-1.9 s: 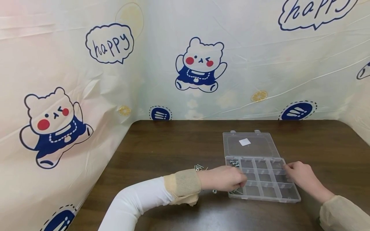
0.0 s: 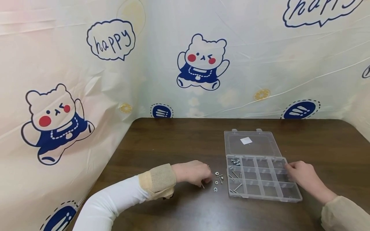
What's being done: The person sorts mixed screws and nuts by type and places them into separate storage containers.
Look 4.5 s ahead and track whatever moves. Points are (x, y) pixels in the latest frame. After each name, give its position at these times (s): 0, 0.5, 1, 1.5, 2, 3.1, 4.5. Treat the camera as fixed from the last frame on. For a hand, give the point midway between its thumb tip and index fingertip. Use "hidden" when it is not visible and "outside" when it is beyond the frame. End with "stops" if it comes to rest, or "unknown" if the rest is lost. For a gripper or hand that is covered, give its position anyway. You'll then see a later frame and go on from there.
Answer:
long silver screw: (203, 185) (203, 185) (202, 187) (204, 187) (210, 182) (235, 180) (234, 188)
left hand: (196, 184) (194, 182) (193, 183) (194, 184) (200, 180) (232, 180) (212, 162)

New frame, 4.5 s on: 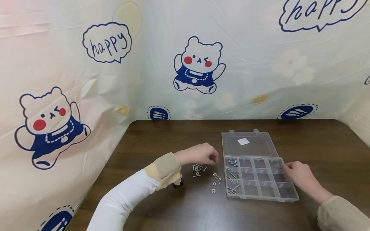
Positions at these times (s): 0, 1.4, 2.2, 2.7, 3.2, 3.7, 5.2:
long silver screw: (199, 166) (201, 165) (207, 163) (219, 160) (232, 162) (244, 169) (254, 188)
left hand: (209, 164) (196, 165) (201, 164) (211, 162) (224, 164) (237, 170) (239, 181)

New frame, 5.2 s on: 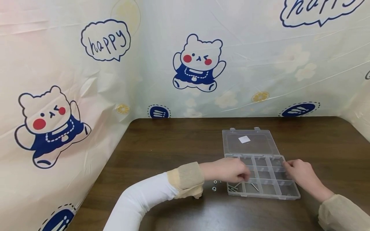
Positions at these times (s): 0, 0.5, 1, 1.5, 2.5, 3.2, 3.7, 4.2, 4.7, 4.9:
long silver screw: (197, 174) (197, 174) (197, 174) (197, 174) hidden (198, 174) (199, 175) (208, 172) (217, 170) (222, 169)
left hand: (239, 180) (227, 177) (216, 172) (207, 172) (195, 174) (192, 175) (193, 176) (202, 172) (210, 171) (216, 170)

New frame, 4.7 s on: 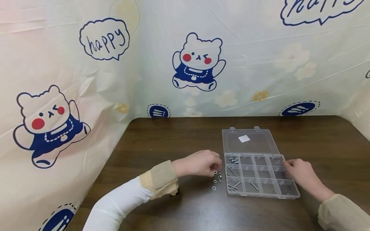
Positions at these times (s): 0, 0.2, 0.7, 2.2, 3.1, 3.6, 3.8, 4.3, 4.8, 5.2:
long silver screw: (217, 169) (222, 168) (235, 168) (252, 187) stops
left hand: (210, 170) (215, 169) (228, 169) (243, 176) (218, 160) (206, 161) (204, 163) (200, 166) stops

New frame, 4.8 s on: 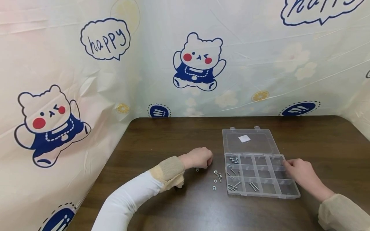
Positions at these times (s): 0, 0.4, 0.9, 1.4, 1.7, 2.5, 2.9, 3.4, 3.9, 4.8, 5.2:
short silver screw: (206, 166) (209, 166) (213, 164) (216, 160) (219, 157) (236, 156) (245, 160) (250, 167) (250, 175) stops
left hand: (201, 166) (202, 167) (205, 164) (208, 161) (212, 157) (229, 156) (236, 160) (245, 167) (244, 166) (228, 167) (220, 169)

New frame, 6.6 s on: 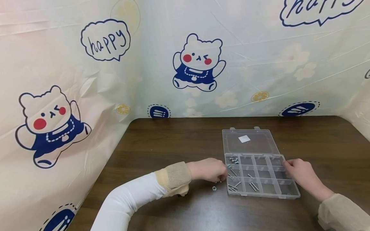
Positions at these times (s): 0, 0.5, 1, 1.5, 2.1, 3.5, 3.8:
short silver screw: (220, 180) (220, 180) (220, 180) (221, 178) (226, 172) (247, 172) hidden
left hand: (213, 181) (212, 181) (211, 182) (212, 179) (220, 172) (245, 166) (237, 166)

